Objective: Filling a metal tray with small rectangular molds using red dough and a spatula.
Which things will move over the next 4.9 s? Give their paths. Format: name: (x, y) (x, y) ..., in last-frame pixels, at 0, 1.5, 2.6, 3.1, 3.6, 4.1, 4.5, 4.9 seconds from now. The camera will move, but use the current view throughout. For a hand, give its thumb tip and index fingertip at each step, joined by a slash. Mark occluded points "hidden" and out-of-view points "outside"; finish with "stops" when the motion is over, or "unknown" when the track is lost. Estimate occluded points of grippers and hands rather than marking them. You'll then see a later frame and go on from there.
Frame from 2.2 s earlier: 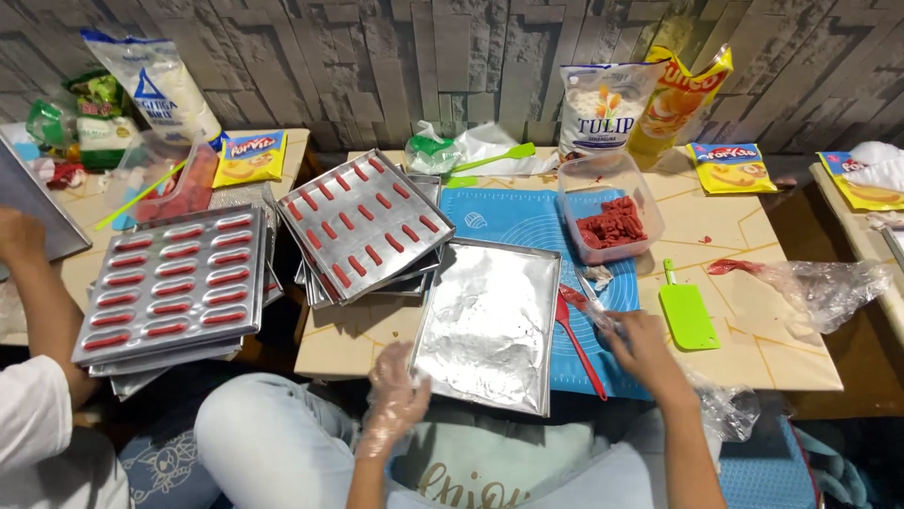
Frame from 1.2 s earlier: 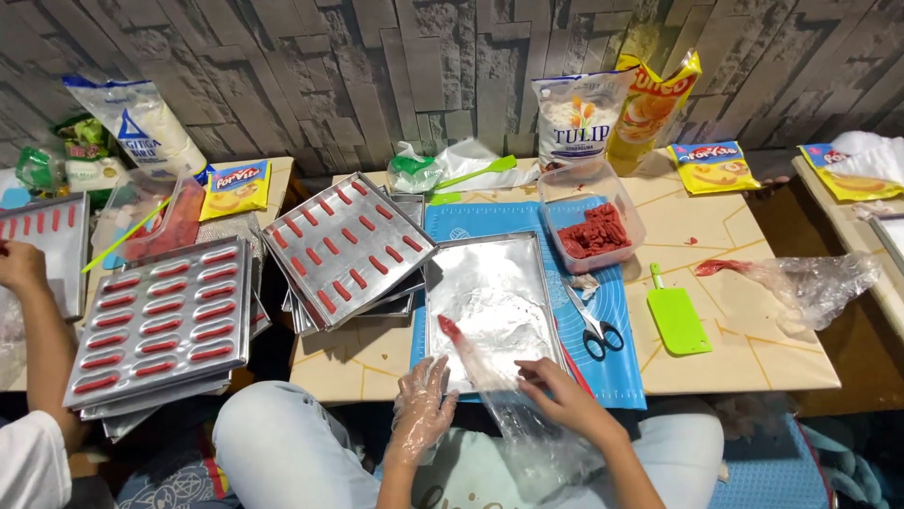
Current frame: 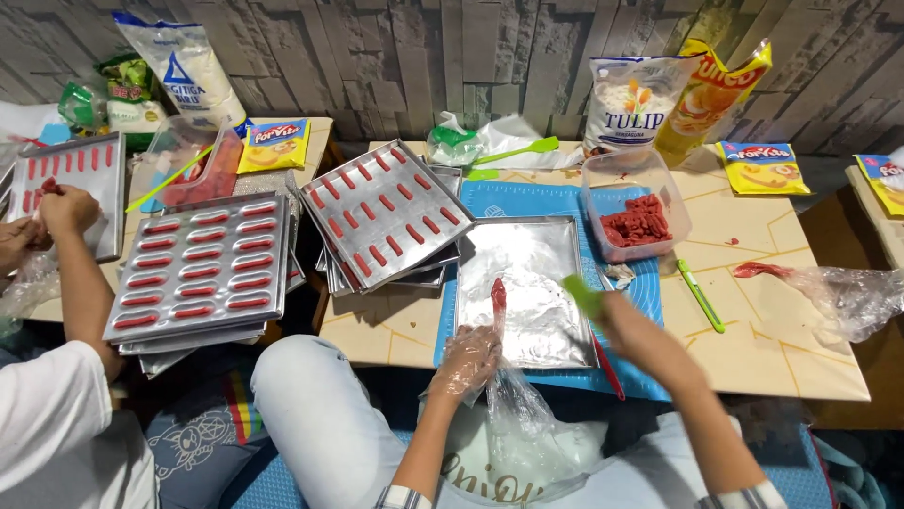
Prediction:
clear piping bag with red dough: (504, 375) (503, 369) (498, 369) (492, 365) (493, 359) (499, 366) stops
green plastic dough scraper: (585, 298) (492, 321) (490, 304) (490, 327) (487, 311) (486, 306) (489, 325) (492, 302)
left hand: (499, 350)/(497, 349) (513, 364)/(508, 360) (510, 362)/(506, 363) (503, 363)/(498, 364) (509, 360)/(505, 360) (505, 364)/(503, 368) (508, 364)/(504, 364) (510, 367)/(510, 365)
right hand: (594, 312)/(597, 311) (524, 342)/(503, 318) (512, 312)/(490, 296) (525, 334)/(497, 321) (516, 318)/(494, 307) (518, 307)/(496, 298) (526, 332)/(498, 319) (526, 308)/(499, 297)

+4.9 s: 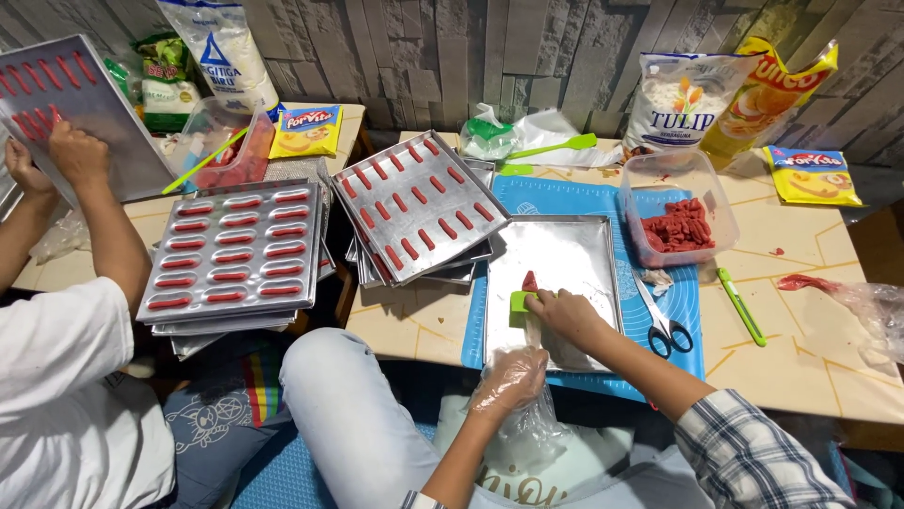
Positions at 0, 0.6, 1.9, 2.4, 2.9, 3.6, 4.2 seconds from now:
clear piping bag with red dough: (533, 368) (535, 369) (533, 361) (531, 361) (530, 360) (547, 388) (566, 403)
green plastic dough scraper: (524, 301) (525, 307) (684, 336) stops
left hand: (541, 370)/(541, 367) (541, 373)/(543, 375) (532, 361)/(534, 363) (530, 358)/(530, 361) (532, 356)/(531, 359) (538, 359)/(550, 357) (563, 429)/(567, 426)
right hand: (558, 310)/(531, 297) (547, 330)/(531, 302) unknown

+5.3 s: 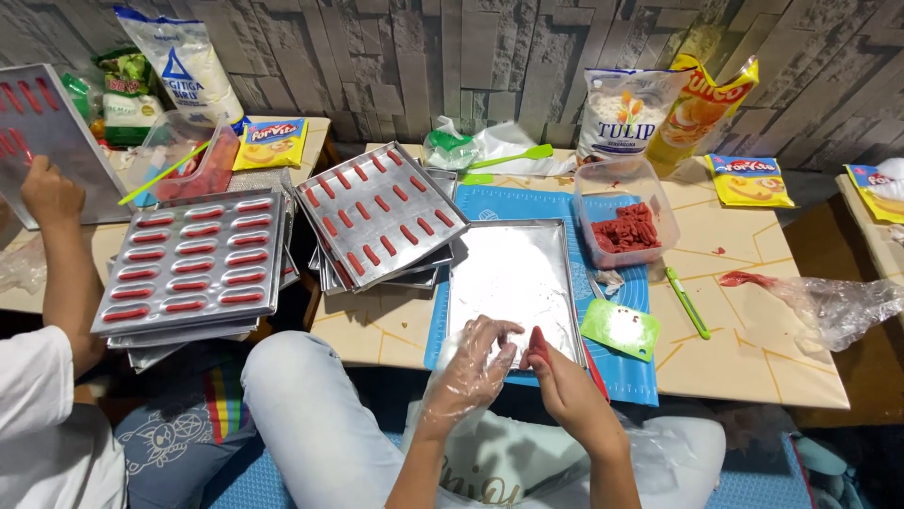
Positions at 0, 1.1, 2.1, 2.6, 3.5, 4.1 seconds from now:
flat silver baking tray: (513, 294) (513, 294) (531, 292) (541, 302) (538, 286) (538, 286)
clear piping bag with red dough: (554, 389) (535, 402) (536, 399) (536, 363) (528, 304) (548, 300)
left hand: (511, 350)/(522, 332) (518, 351)/(521, 343) (460, 368)/(472, 369) (459, 362)/(472, 355) (475, 338)/(478, 309) (471, 342)/(480, 306)
right hand: (534, 358)/(529, 339) (540, 361)/(521, 369) (547, 349)/(530, 346) (520, 270)/(512, 298) (476, 241)/(494, 248) (478, 243)/(492, 249)

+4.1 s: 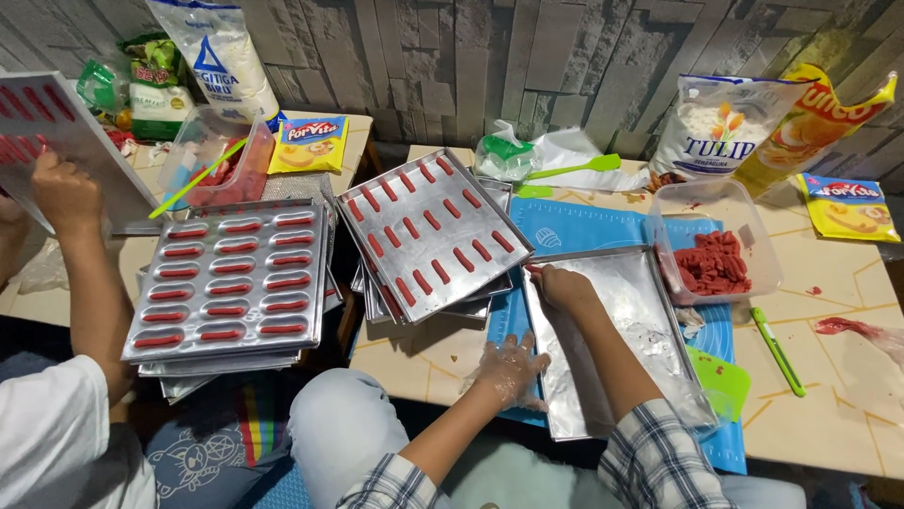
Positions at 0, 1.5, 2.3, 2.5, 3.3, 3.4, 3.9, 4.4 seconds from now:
clear piping bag with red dough: (614, 346) (640, 355) (645, 359) stops
right hand: (536, 275)/(550, 281) (535, 279)/(549, 287) (537, 288)/(547, 295) (538, 290)/(547, 297) (538, 294)/(551, 286) (543, 293)/(550, 284) (549, 293)/(548, 290) (550, 295)/(546, 295)

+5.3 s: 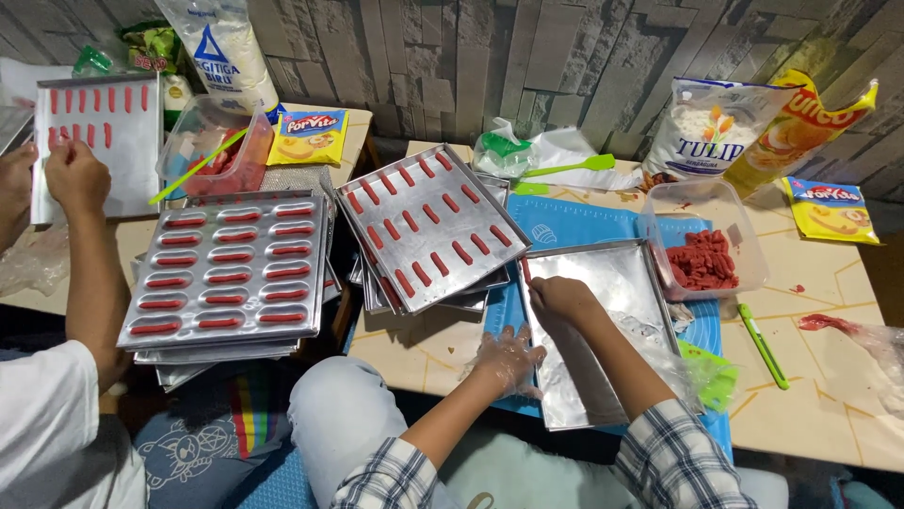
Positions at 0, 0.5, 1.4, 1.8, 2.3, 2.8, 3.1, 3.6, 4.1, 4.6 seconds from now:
clear piping bag with red dough: (643, 344) (642, 344) (667, 380) (686, 430) (714, 503) (577, 375) (566, 368) (607, 376) (595, 377) (594, 368)
left hand: (531, 391)/(540, 356) (535, 390)/(540, 354) (536, 372)/(527, 348) (529, 362)/(527, 337) (547, 398)/(542, 376) (591, 399)/(592, 401) (564, 373)/(557, 370) (586, 434)/(579, 348) (570, 385)/(577, 375) (581, 364)/(582, 360)
right hand: (535, 292)/(537, 291) (532, 293)/(539, 296) (608, 295)/(619, 316) outside (801, 507)/(778, 498) (703, 304)/(697, 275) (578, 432)/(592, 370) (617, 416)/(617, 374) (617, 416)/(606, 391) (650, 391)/(644, 396)

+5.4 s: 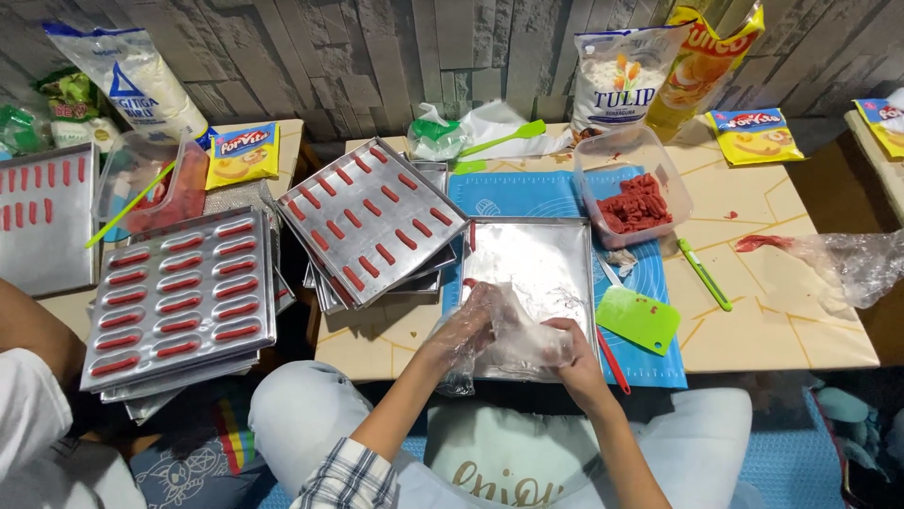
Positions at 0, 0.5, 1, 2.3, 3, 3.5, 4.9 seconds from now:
clear piping bag with red dough: (520, 335) (554, 339) (532, 338) (535, 333) (530, 327) (532, 327) (486, 323)
left hand: (494, 304)/(493, 298) (526, 350)/(526, 333) (491, 306)/(497, 300) (495, 320)/(522, 343) (478, 290)/(529, 306) (488, 298)/(524, 314) (432, 315)/(462, 318)
right hand: (543, 350)/(546, 324) (600, 325)/(585, 319) (531, 362)/(529, 351) (556, 335)/(549, 326) (549, 342)/(546, 321) (561, 333)/(554, 313) (570, 364)/(564, 343)

